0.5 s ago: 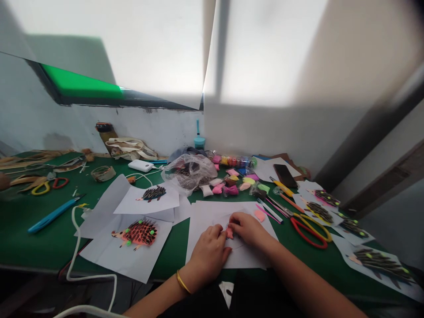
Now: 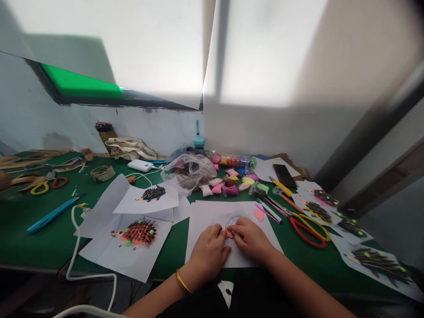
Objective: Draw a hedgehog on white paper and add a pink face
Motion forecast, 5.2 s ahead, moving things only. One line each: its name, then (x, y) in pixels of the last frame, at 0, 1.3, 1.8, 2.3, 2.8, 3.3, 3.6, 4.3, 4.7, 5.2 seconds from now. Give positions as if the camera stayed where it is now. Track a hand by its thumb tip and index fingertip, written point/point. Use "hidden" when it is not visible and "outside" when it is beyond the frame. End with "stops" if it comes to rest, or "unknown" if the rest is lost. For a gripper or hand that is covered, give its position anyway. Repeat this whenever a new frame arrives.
left hand: (226, 248)/(229, 236) (227, 247)/(229, 235) (226, 246)/(229, 235) (226, 247)/(229, 235) (226, 248)/(229, 235) (226, 248)/(229, 235) (227, 247)/(229, 235) (225, 242)/(229, 230) stops

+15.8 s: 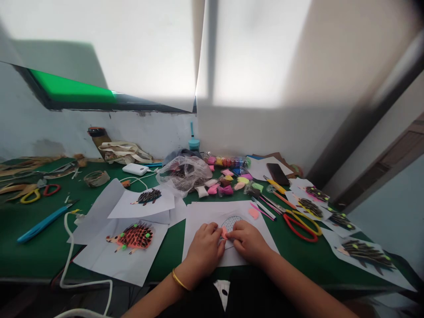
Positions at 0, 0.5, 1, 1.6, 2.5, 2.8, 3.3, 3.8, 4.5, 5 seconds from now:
small white paper with hedgehog outline: (230, 225) (230, 225) (230, 225) (230, 225) (229, 216) (229, 217) (228, 215) (229, 216) stops
pink clay face piece: (225, 232) (224, 232) (224, 231) (225, 233) (218, 215) (218, 214) (217, 215) (219, 216) (218, 217) (219, 220)
left hand: (223, 240)/(225, 231) (223, 245)/(225, 232) (224, 250)/(224, 234) (223, 250)/(226, 238) (213, 205)/(212, 197) (218, 210)/(217, 212) (219, 211)/(216, 217) (221, 212)/(220, 217) (221, 213)/(216, 223) (222, 214)/(217, 225)
right hand: (236, 239)/(226, 239) (235, 240)/(223, 237) (235, 241)/(221, 236) (235, 239)/(223, 235) (241, 206)/(239, 209) (243, 205)/(240, 204) (241, 212)/(237, 207) stops

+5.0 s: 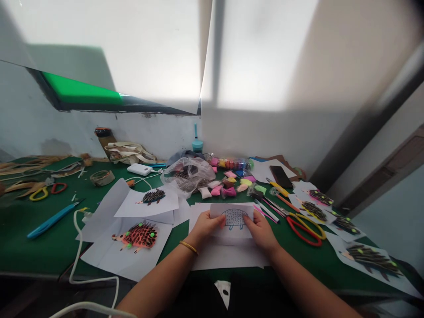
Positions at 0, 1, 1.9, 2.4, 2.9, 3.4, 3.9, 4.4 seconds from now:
pink clay face piece: (223, 221) (223, 219) (223, 218) (223, 216) (223, 215) (227, 229) stops
left hand: (227, 215)/(222, 225) (227, 219)/(223, 216) (228, 227)/(221, 207) (228, 224)/(220, 205) (226, 217)/(222, 208) (226, 248)/(230, 245) (227, 254)/(232, 240) (227, 254)/(231, 237)
right hand: (244, 215)/(240, 210) (243, 215)/(240, 210) (245, 214)/(241, 208) (245, 214)/(241, 207) (245, 214)/(242, 208) (248, 220)/(244, 205) (240, 237)/(227, 230) (240, 238)/(228, 233)

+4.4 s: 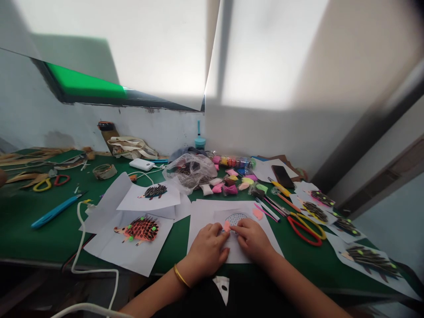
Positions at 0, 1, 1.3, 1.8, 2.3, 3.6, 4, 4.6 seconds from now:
left hand: (227, 250)/(232, 234) (226, 249)/(230, 242) (226, 249)/(229, 239) (226, 249)/(228, 239) (226, 249)/(229, 239) (227, 247)/(227, 231) (227, 247)/(228, 230) (225, 245)/(224, 223)

